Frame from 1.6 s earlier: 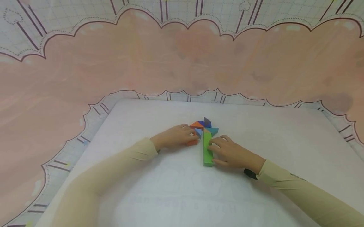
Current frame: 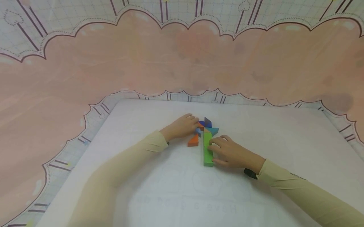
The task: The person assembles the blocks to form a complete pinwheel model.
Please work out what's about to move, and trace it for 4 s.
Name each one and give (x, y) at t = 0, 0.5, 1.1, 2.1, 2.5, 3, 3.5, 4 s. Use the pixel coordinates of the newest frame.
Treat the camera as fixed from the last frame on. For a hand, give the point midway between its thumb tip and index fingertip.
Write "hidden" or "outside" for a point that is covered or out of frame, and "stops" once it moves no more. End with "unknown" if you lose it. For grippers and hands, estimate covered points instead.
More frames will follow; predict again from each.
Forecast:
orange triangular block: (194, 141) (194, 141) (194, 141) (200, 135) stops
left hand: (193, 128) (187, 128) (190, 141) (198, 136) (196, 136) (196, 134) (193, 134) (192, 133)

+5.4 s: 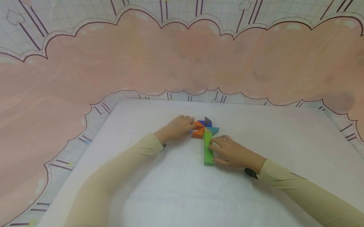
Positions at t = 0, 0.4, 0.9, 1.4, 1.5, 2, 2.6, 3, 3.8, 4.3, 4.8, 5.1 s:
orange triangular block: (199, 133) (200, 133) (196, 136) (197, 138) (197, 138) (197, 138) (195, 139) (195, 139) (201, 136) stops
left hand: (190, 130) (194, 133) (192, 134) (193, 134) (193, 136) (193, 138) (190, 138) (190, 138) (195, 136) (196, 133) (195, 132) (188, 127)

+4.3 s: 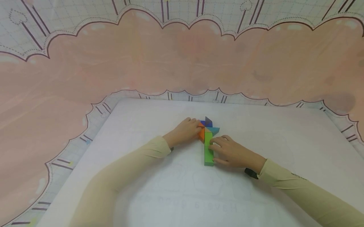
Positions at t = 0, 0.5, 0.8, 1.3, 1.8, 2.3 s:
light blue triangular block: hidden hidden hidden (188, 130) (194, 131) (196, 131)
left hand: (196, 133) (195, 131) (189, 127) (183, 128) (188, 129) (191, 131)

